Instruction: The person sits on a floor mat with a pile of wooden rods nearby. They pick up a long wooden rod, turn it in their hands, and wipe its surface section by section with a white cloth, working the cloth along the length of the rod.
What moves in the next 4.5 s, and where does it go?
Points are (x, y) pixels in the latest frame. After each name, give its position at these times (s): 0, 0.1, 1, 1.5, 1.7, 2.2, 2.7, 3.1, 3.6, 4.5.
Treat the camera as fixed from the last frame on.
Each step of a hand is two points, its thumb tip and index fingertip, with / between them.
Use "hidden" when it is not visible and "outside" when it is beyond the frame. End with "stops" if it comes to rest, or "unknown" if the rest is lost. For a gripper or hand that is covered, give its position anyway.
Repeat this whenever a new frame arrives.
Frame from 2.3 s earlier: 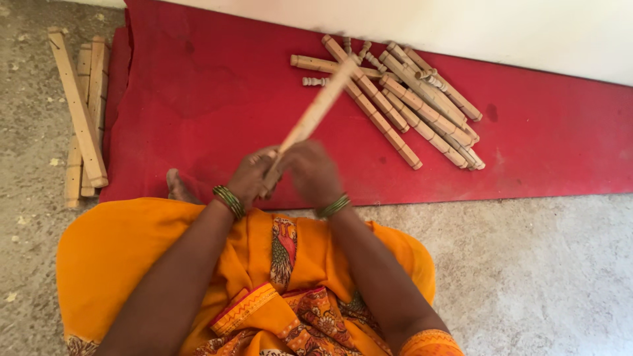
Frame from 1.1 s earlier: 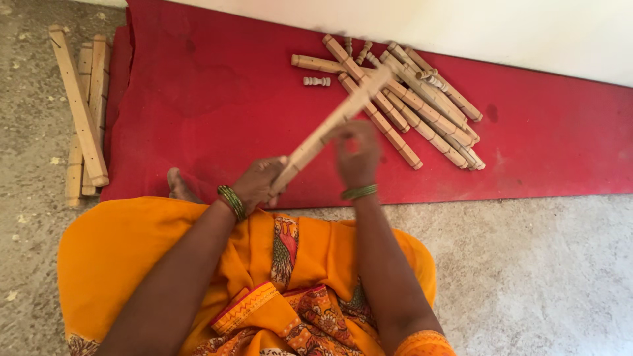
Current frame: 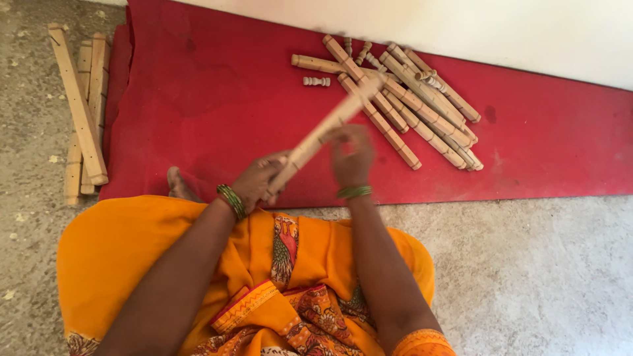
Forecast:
long grooved wooden rod: (321, 136) (305, 119) (291, 111) (302, 118) (291, 109) (295, 117) (318, 129) (313, 136) (269, 111) (297, 129)
white cloth: hidden hidden hidden hidden hidden hidden (205, 109) (206, 107) (293, 124) (298, 153)
left hand: (282, 157)/(296, 155) (270, 148)/(286, 144) (263, 145)/(279, 137) (268, 149)/(284, 143) (261, 144)/(278, 137) (266, 147)/(282, 141) (297, 168)/(299, 152) (242, 140)/(224, 126) (289, 167)/(287, 137) (279, 154)/(292, 160)
right hand: (335, 130)/(332, 134) (295, 158)/(291, 159) (279, 168)/(275, 164) (291, 155)/(286, 152) (281, 164)/(277, 156) (281, 166)/(278, 159) (307, 144)/(323, 130) (304, 146)/(319, 135) (290, 153)/(293, 138) (301, 156)/(300, 147)

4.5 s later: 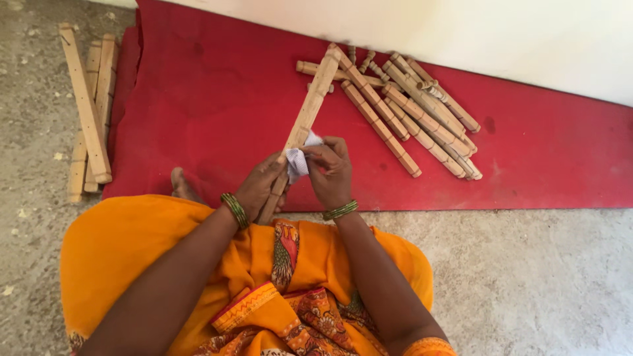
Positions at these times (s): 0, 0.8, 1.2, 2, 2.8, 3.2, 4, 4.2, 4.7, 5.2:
long grooved wooden rod: (300, 133) (285, 130) (282, 128) (292, 136) (277, 134) (268, 119) (296, 112) (293, 107) (339, 164) (293, 119)
white cloth: (301, 158) (284, 177) (301, 153) (293, 168) (294, 160) (260, 184) (272, 177) (262, 189) (404, 127) (277, 171)
left hand: (281, 158)/(293, 164) (276, 156)/(289, 157) (264, 152)/(286, 157) (278, 166)/(291, 164) (267, 154)/(275, 151) (256, 147)/(267, 130) (264, 154)/(276, 140) (262, 154)/(272, 140) (295, 182)/(306, 174) (264, 151)/(277, 143)
right hand: (303, 161)/(302, 152) (292, 163)/(290, 155) (302, 157)/(305, 153) (296, 169)/(304, 141) (291, 167)/(293, 157) (265, 200)/(263, 185) (275, 186)/(266, 175) (266, 195)/(260, 185) (395, 122)/(397, 124) (279, 175)/(277, 170)

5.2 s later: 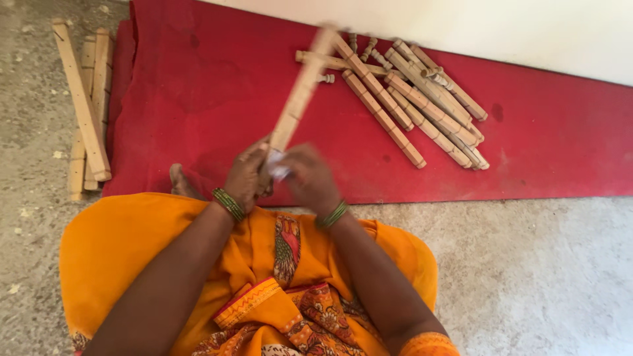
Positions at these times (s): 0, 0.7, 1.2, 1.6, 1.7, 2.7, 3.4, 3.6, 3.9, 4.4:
long grooved wooden rod: (294, 111) (297, 126) (331, 157) (282, 115) (306, 121) (332, 143) (295, 115) (338, 141) (327, 114) (315, 114)
white cloth: (278, 165) (268, 186) (388, 120) (265, 187) (298, 158) (369, 124) (293, 170) (386, 125) (374, 127) (306, 162)
left hand: (265, 145)/(278, 136) (266, 158)/(280, 148) (289, 176)/(301, 168) (256, 151)/(269, 140) (271, 157)/(282, 144) (289, 173)/(300, 165) (265, 152)/(278, 147) (297, 182)/(305, 165) (288, 168)/(294, 164) (276, 157)/(287, 158)
right hand: (280, 168)/(278, 163) (271, 188)/(269, 183) (378, 120)/(382, 119) (270, 189)/(265, 185) (296, 162)/(295, 159) (365, 123)/(374, 115) (289, 167)/(283, 161) (379, 117)/(378, 120) (372, 121)/(373, 121) (298, 155)/(296, 156)

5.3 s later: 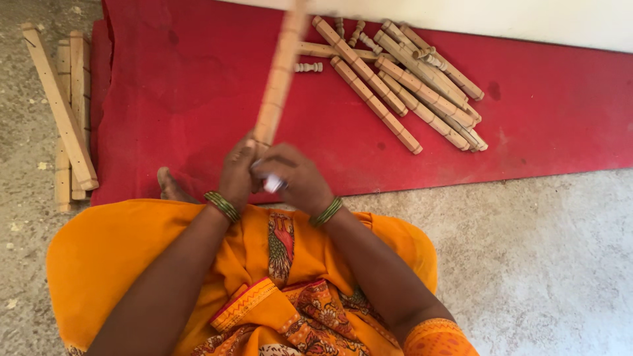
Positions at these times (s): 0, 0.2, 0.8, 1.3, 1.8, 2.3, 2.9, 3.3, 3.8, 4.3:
long grooved wooden rod: (276, 94) (321, 116) (268, 92) (335, 133) (285, 96) (331, 138) (294, 97) (329, 134) (278, 104) (345, 146)
white cloth: (272, 182) (334, 132) (270, 175) (382, 113) (278, 166) (383, 112) (281, 171) (352, 133) (264, 188) (411, 122)
left hand: (252, 142)/(266, 138) (281, 162)/(291, 148) (256, 140)/(267, 136) (293, 171)/(303, 153) (257, 143)/(270, 132) (290, 171)/(302, 158) (271, 148)/(282, 144) (290, 169)/(300, 154) (255, 142)/(271, 134) (296, 185)/(308, 170)
right hand: (269, 177)/(262, 169) (322, 123)/(323, 124) (268, 170)/(263, 164) (375, 102)/(375, 100) (278, 158)/(271, 157) (379, 99)/(378, 98) (282, 166)/(279, 159) (346, 126)/(343, 121) (269, 184)/(263, 181) (400, 110)/(407, 107)

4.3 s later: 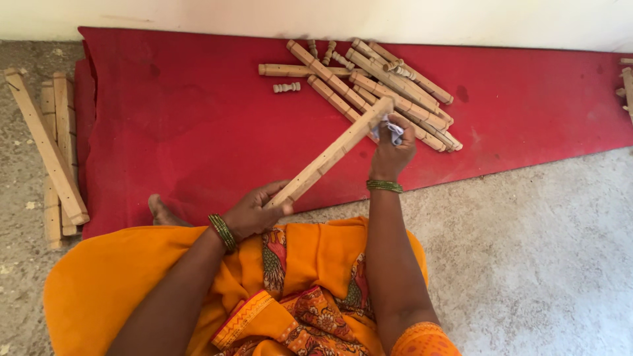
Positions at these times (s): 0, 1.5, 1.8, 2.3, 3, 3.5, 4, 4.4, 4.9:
long grooved wooden rod: (329, 158) (304, 136) (329, 162) (250, 122) (263, 118) (333, 162) (266, 121) (281, 111) (299, 134)
white cloth: (389, 130) (310, 159) (399, 124) (256, 208) (261, 196) (394, 128) (258, 200) (276, 190) (302, 162)
left hand: (286, 200)/(296, 184) (270, 174)/(282, 162) (293, 207)/(298, 184) (240, 161)/(255, 173) (248, 167)/(261, 158) (288, 199)/(299, 186) (250, 163)/(261, 157) (256, 165)/(268, 164) (266, 174)/(277, 162)
right hand: (378, 119)/(384, 116) (306, 148)/(301, 152) (392, 115)/(395, 108) (261, 204)/(253, 202) (266, 195)/(256, 191) (386, 120)/(389, 115) (265, 195)/(257, 191) (274, 194)/(274, 182) (290, 164)/(289, 156)

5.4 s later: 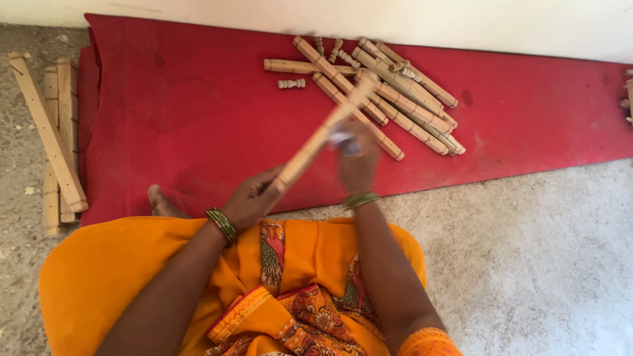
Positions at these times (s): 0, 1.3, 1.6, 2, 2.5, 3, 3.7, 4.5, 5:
long grooved wooden rod: (315, 143) (301, 121) (269, 116) (328, 144) (268, 114) (323, 142) (311, 137) (245, 109) (271, 119)
white cloth: (343, 140) (297, 166) (262, 197) (370, 132) (262, 189) (356, 134) (321, 144) (288, 163) (271, 178)
left hand: (282, 184)/(290, 166) (266, 169)/(278, 176) (251, 160)/(264, 169) (283, 184)/(293, 188) (249, 157)/(261, 170) (281, 179)/(293, 178) (273, 176)/(286, 179) (249, 158)/(252, 150) (252, 162)/(267, 158)
right hand: (339, 134)/(338, 133) (290, 162)/(286, 159) (262, 197)/(255, 190) (364, 124)/(365, 121) (265, 186)/(259, 181) (345, 128)/(345, 123) (317, 137)/(316, 135) (282, 169)/(282, 156) (277, 179)/(265, 176)

